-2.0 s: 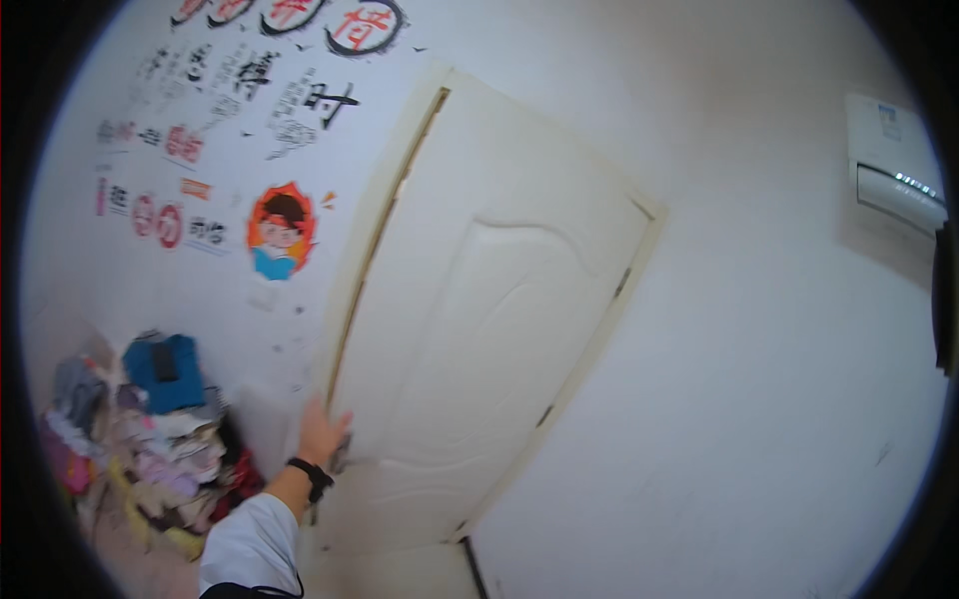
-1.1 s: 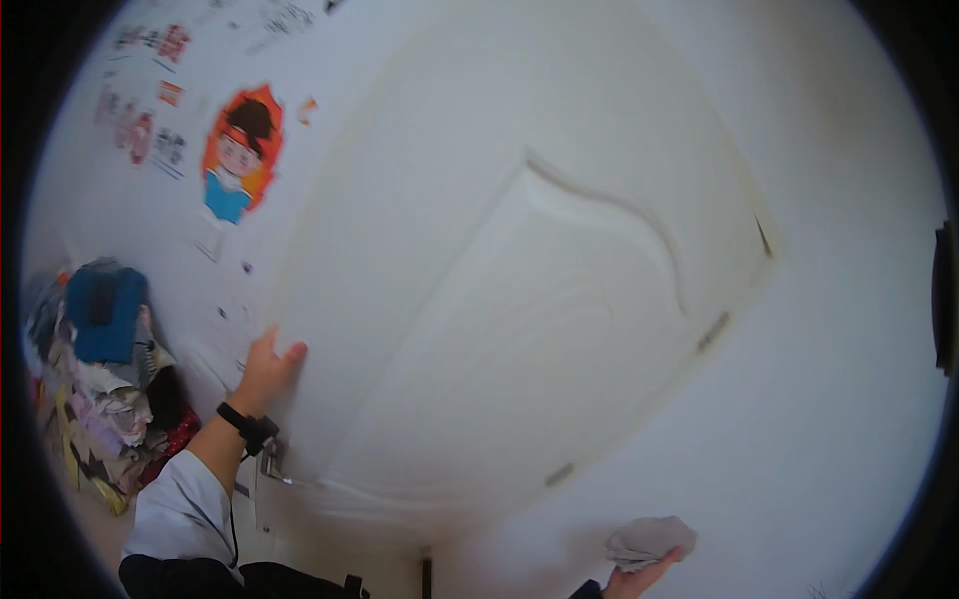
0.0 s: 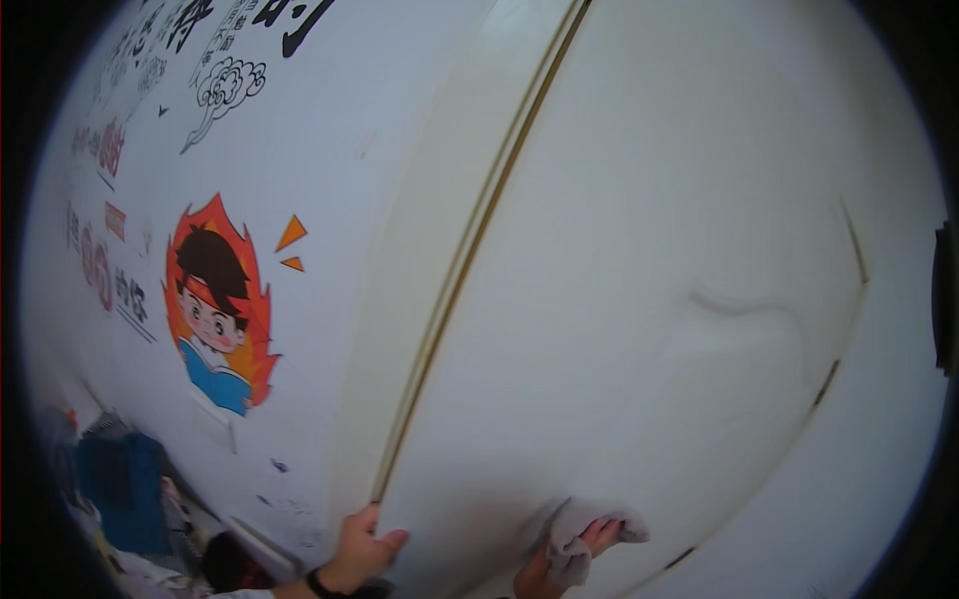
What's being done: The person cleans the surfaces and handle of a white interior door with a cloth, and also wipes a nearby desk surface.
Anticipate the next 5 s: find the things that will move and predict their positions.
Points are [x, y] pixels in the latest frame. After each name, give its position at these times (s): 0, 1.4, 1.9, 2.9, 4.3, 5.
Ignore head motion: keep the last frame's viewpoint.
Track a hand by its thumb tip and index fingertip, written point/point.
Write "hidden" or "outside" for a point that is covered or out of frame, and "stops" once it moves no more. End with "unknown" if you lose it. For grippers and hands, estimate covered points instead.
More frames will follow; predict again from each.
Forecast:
white paneled door: [644, 434] [629, 515] [549, 491] [550, 470] [608, 472] [579, 495]
gray cleaning cloth: [584, 527] [704, 526] [623, 532] [442, 561] [701, 518] [570, 540]
left hand: [405, 532]/[401, 522] [222, 497]/[231, 487] [345, 536]/[342, 507] [393, 532]/[389, 518] [299, 523]/[304, 499] [401, 539]/[400, 519]
right hand: [528, 540]/[579, 518] [678, 535]/[697, 512] [593, 550]/[628, 521] [423, 577]/[419, 557] [705, 514]/[698, 520] [564, 537]/[568, 544]

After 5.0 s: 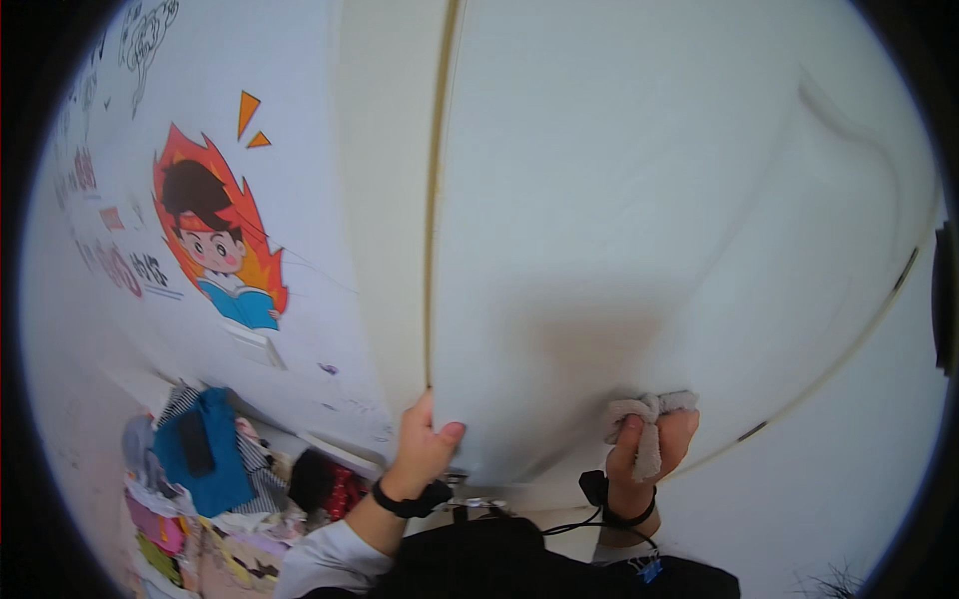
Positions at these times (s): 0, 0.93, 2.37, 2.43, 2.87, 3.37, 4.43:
white paneled door: [659, 359] [640, 353] [669, 332] [660, 340] [631, 368] [700, 300] [667, 324]
gray cleaning cloth: [647, 416] [580, 467] [756, 414] [748, 415] [594, 430] [519, 384] [495, 445]
left hand: [460, 425]/[463, 397] [419, 427]/[421, 394] [422, 430]/[412, 387] [425, 431]/[414, 392] [450, 422]/[449, 402] [482, 416]/[468, 388] [491, 432]/[476, 414]
right hand: [642, 413]/[646, 421] [579, 479]/[587, 486] [769, 410]/[762, 406] [759, 409]/[751, 404] [584, 425]/[603, 438] [506, 386]/[532, 412] [474, 448]/[498, 438]

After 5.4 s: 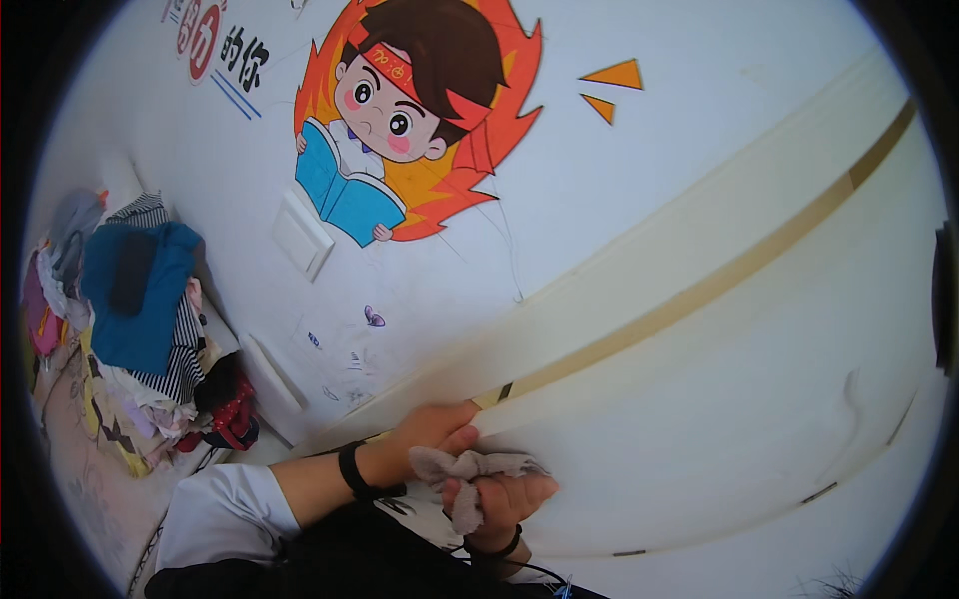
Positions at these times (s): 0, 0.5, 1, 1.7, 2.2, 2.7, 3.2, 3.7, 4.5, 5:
white paneled door: [689, 457] [648, 449] [585, 411] [578, 437] [638, 426] [608, 449] [578, 450] [588, 440] [605, 446] [571, 459]
gray cleaning cloth: [468, 473] [520, 491] [622, 530] [646, 541] [643, 499] [563, 482] [475, 481] [549, 522] [627, 547] [623, 544]
left hand: [482, 436]/[482, 424] [447, 400]/[466, 395] [348, 338]/[356, 312] [309, 334]/[326, 316] [446, 433]/[460, 402] [452, 431]/[465, 405] [426, 406]/[421, 388] [364, 366]/[384, 354] [312, 345]/[335, 324] [301, 334]/[323, 318]
right hand: [452, 475]/[479, 488] [518, 506]/[526, 511] [617, 529]/[617, 532] [646, 540]/[645, 544] [650, 499]/[644, 507] [557, 474]/[565, 499] [467, 480]/[477, 498] [538, 520]/[548, 531] [629, 543]/[620, 548] [639, 539]/[630, 537]

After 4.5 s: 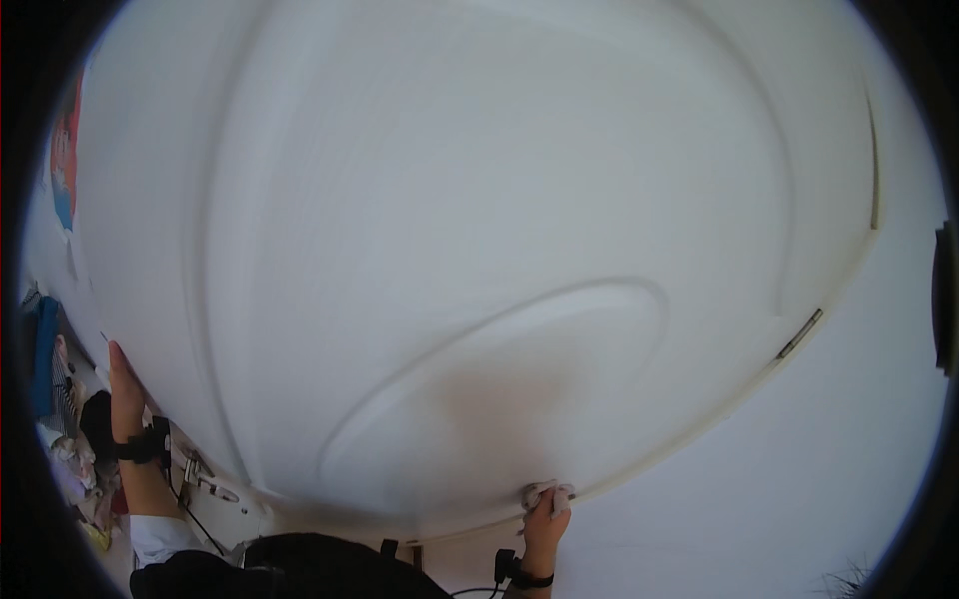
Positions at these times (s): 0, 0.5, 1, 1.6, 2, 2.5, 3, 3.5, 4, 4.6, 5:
white paneled door: [465, 374] [428, 403] [329, 329] [325, 373] [388, 377] [439, 364] [436, 367] [403, 342] [403, 314] [359, 357] [443, 376]
gray cleaning cloth: [545, 494] [531, 492] [377, 468] [197, 386] [295, 443] [548, 467] [563, 468] [552, 441] [223, 358] [213, 423] [373, 487]
left hand: [109, 342]/[132, 325] [110, 342]/[132, 327] [159, 366]/[179, 354] [151, 358]/[186, 348] [127, 342]/[153, 322] [100, 342]/[124, 326] [115, 344]/[142, 327] [149, 358]/[181, 350] [169, 352]/[191, 351] [140, 346]/[172, 357] [117, 342]/[140, 332]
right hand: [547, 489]/[537, 497] [551, 480]/[538, 481] [386, 467]/[398, 451] [199, 389]/[208, 411] [286, 459]/[300, 462] [537, 471]/[553, 463] [574, 468]/[586, 452] [558, 436]/[554, 425] [223, 348]/[228, 383] [219, 442]/[222, 449] [373, 499]/[394, 509]

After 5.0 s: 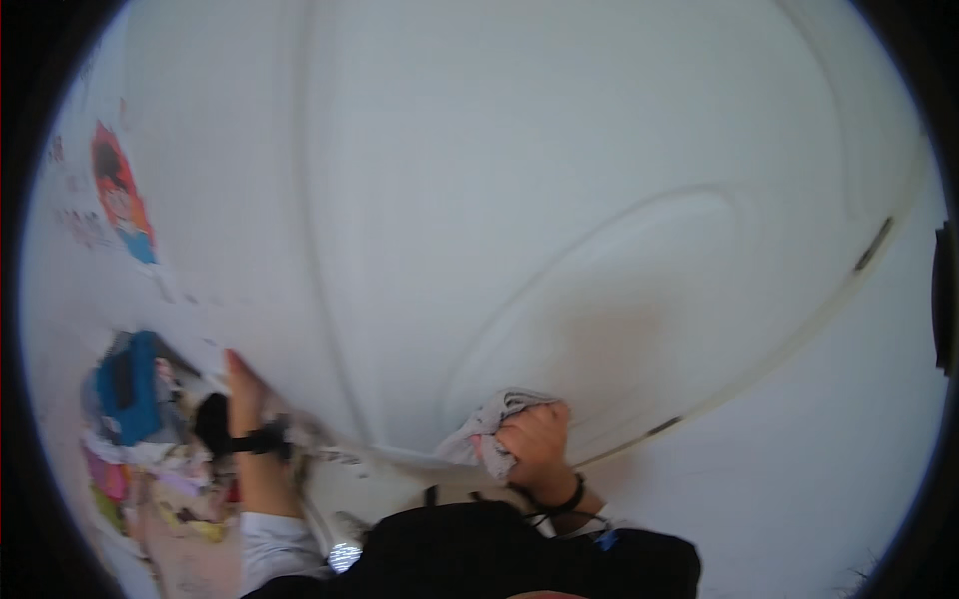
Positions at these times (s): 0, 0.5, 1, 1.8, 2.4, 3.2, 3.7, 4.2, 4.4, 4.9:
white paneled door: [554, 314] [546, 311] [507, 298] [469, 326] [548, 212] [588, 292] [581, 304] [499, 272] [463, 244] [454, 182]
gray cleaning cloth: [494, 424] [643, 403] [562, 383] [296, 347] [333, 411] [663, 410] [661, 410] [661, 397] [592, 384] [317, 324]
left hand: [231, 341]/[252, 327] [228, 355]/[249, 333] [263, 360]/[287, 346] [282, 366]/[304, 344] [290, 345]/[308, 341] [220, 359]/[234, 343] [224, 351]/[247, 334] [259, 357]/[288, 339] [278, 346]/[310, 344] [293, 337]/[306, 349]
right hand: [495, 435]/[514, 442] [638, 405]/[644, 405] [559, 387]/[570, 386] [285, 357]/[301, 367] [332, 425]/[345, 421] [653, 398]/[665, 399] [676, 394]/[676, 385] [675, 389]/[669, 377] [594, 374]/[590, 369] [316, 326]/[329, 338]

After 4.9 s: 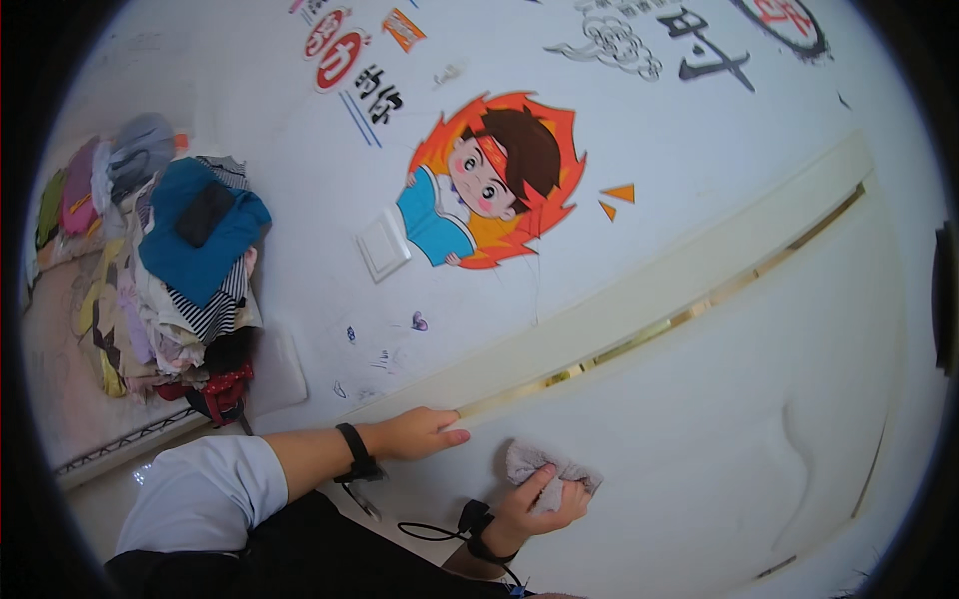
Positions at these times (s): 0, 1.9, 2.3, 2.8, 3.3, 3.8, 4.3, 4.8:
white paneled door: [674, 464] hidden [561, 479] [574, 493] [532, 485] [532, 511] [535, 496] [547, 511]
gray cleaning cloth: [550, 470] [555, 582] [511, 530] [438, 475] [477, 458] [481, 540] [569, 595] [531, 590]
right hand: [552, 473]/[550, 484] [556, 576]/[552, 579] [504, 525]/[513, 536] [430, 459]/[436, 479] [472, 460]/[470, 469] [478, 552]/[478, 558] [563, 592]/[567, 597] [537, 587]/[530, 589]

